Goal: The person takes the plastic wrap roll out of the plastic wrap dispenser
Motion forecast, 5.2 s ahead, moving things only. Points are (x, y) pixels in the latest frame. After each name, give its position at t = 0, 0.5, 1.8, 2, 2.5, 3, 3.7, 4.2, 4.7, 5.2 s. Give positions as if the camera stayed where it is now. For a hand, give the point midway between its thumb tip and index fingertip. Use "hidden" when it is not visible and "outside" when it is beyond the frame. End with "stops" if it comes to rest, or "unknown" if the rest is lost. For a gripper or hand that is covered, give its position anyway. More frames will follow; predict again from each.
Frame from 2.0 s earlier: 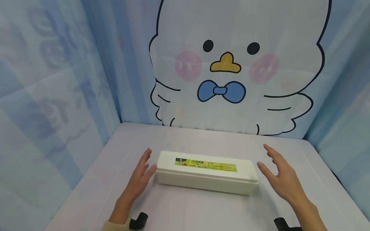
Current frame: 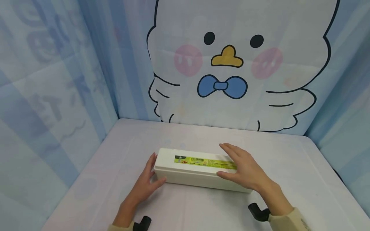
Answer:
white dispenser lid with green label: (206, 164) (206, 164) (206, 163) (206, 163) (207, 163) (209, 160) (224, 145) (241, 142) (255, 142) (263, 144)
right hand: (218, 158) (214, 160) (210, 165) (210, 165) (210, 165) (213, 163) (229, 150) (244, 148) (258, 148) (265, 149)

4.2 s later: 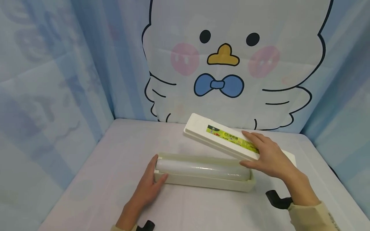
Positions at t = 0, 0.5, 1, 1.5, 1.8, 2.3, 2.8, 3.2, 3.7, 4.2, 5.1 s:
white dispenser lid with green label: (238, 141) (252, 141) (260, 142) (276, 143) (282, 146) (285, 156) (286, 165) (284, 169) (283, 171) stops
right hand: (241, 146) (255, 146) (262, 147) (276, 148) (282, 151) (286, 160) (286, 169) (284, 172) (284, 174) stops

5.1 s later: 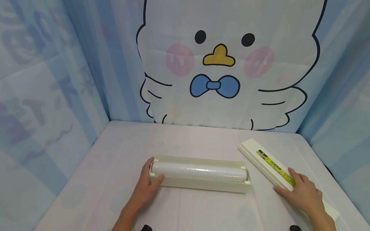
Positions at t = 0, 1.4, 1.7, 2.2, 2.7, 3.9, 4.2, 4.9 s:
right hand: (282, 175) (280, 163) (279, 161) (279, 160) (278, 158) (268, 155) (265, 154) (257, 156)

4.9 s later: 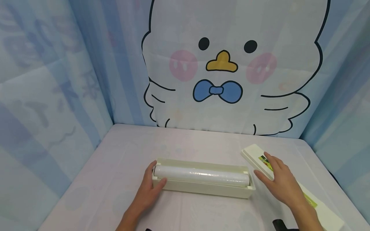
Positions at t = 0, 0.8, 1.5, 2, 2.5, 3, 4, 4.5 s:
right hand: (259, 161) (254, 163) (248, 167) (244, 170) (242, 172) (240, 174) (237, 175) (235, 178)

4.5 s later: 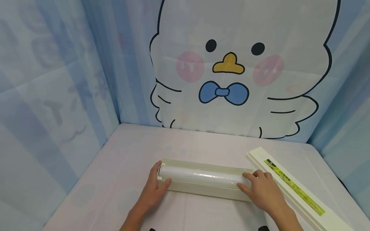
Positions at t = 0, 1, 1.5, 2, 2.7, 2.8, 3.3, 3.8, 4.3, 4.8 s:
right hand: (241, 180) (237, 181) (237, 181) (237, 181) (236, 180) (236, 180) (237, 179) (234, 178) stops

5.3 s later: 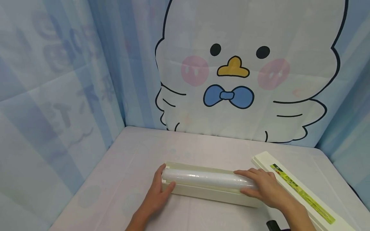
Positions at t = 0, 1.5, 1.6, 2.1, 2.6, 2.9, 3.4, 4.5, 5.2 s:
plastic wrap roll: (212, 180) (214, 179) (215, 178) (221, 176) (233, 175) (242, 174) (256, 174) (283, 180) (294, 190)
right hand: (236, 180) (240, 181) (240, 181) (246, 180) (259, 182) (269, 185) (284, 189) (311, 199) (322, 210)

